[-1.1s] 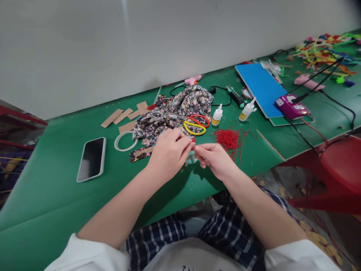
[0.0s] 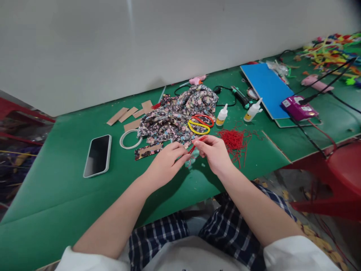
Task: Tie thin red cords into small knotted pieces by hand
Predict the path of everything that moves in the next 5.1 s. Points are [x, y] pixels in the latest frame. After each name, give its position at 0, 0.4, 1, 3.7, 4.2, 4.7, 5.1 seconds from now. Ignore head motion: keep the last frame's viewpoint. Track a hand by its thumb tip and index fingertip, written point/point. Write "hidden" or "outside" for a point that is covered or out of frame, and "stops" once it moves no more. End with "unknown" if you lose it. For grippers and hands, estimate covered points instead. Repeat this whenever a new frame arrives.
red knotted cord piece: [195, 146] [187, 152] [176, 152] hidden hidden [219, 216] [137, 161]
left hand: [190, 155]/[189, 160] [179, 155]/[181, 144] [170, 153]/[179, 147] unknown
right hand: [193, 140]/[193, 142] [180, 150]/[182, 150] [170, 156]/[171, 159] unknown

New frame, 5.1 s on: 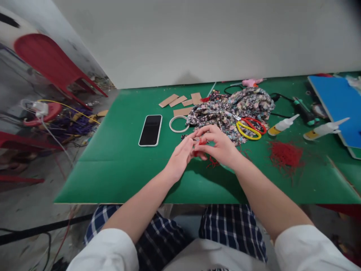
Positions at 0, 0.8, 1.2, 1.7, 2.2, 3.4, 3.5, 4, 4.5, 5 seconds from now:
red knotted cord piece: [201, 143] [194, 147] [191, 149] [192, 148] [190, 146] [189, 147] [188, 148] [187, 148] [188, 145] [186, 145]
left hand: [198, 136]/[204, 130] [192, 153]/[196, 153] [193, 153]/[195, 145] [191, 150]/[194, 154] [190, 149]/[192, 150] [188, 150]/[191, 151] [187, 149]/[190, 151] [188, 150]/[190, 153] [188, 148]/[190, 150] [186, 147]/[188, 150]
right hand: [194, 145]/[201, 147] [188, 149]/[192, 151] [189, 149]/[191, 151] [193, 142]/[192, 146] [193, 145]/[194, 145] [193, 144]/[194, 146] [194, 142]/[194, 144] [190, 149]/[190, 147] stops

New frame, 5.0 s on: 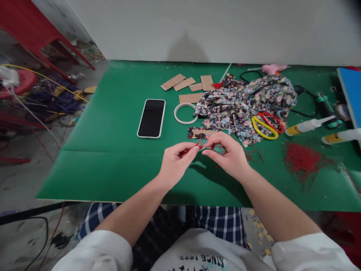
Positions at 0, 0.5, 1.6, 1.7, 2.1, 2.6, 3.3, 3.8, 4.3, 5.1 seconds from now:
right hand: [202, 151]/[206, 149] [204, 151]/[203, 149] [207, 149]/[205, 150] [208, 148]/[205, 150] [210, 145]/[205, 149] [203, 149]/[204, 151] [204, 148]/[204, 151] [206, 148]/[206, 151] [210, 142]/[209, 143] [207, 147]/[205, 146]

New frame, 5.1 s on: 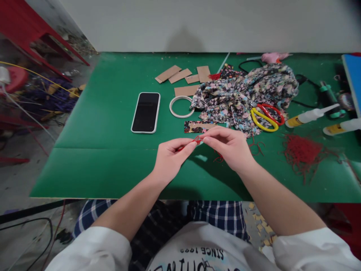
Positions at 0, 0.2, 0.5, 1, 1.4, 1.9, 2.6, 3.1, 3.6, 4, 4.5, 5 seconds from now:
right hand: [202, 140]/[201, 139] [203, 139]/[202, 140] [202, 140]/[201, 141] [202, 140]/[201, 141] [202, 138]/[202, 141] [202, 138]/[202, 141] [201, 138]/[201, 142] [197, 146]/[196, 141] [204, 138]/[200, 135] [202, 140]/[198, 140] [206, 137]/[204, 140] [207, 140]/[204, 143]

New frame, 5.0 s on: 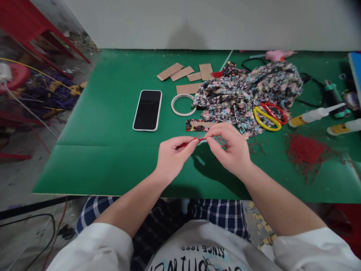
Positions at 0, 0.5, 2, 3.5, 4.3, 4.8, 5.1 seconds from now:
red knotted cord piece: [200, 140] [200, 140] [200, 140] [201, 141] [202, 146] [208, 155] [207, 152]
left hand: [198, 141]/[198, 141] [198, 141]/[198, 141] [199, 141]/[198, 142] [199, 143]/[202, 142] [202, 147]/[204, 151] [207, 155]/[207, 158] [205, 153]/[206, 156]
right hand: [209, 138]/[206, 141] [207, 138]/[204, 141] [207, 137]/[204, 139] [210, 139]/[207, 143] [206, 147]/[203, 147] [206, 151]/[205, 153] [206, 148]/[204, 151]

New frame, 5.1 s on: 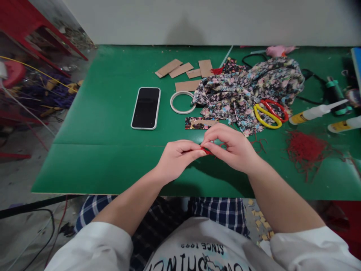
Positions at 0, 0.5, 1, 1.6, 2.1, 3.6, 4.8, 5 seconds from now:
red knotted cord piece: [206, 151] [202, 142] stops
left hand: [205, 151]/[205, 154] [200, 144]/[202, 144] [202, 147]/[202, 146] [200, 144]/[202, 144] [199, 142]/[200, 143] [198, 141]/[199, 143] [201, 143]/[201, 144] [201, 143]/[201, 144]
right hand: [205, 146]/[204, 149] [210, 141]/[210, 144] [206, 143]/[206, 145] [208, 139]/[209, 142] [210, 138]/[209, 141] [208, 138]/[205, 138] [210, 140]/[206, 143] [210, 139]/[207, 142]

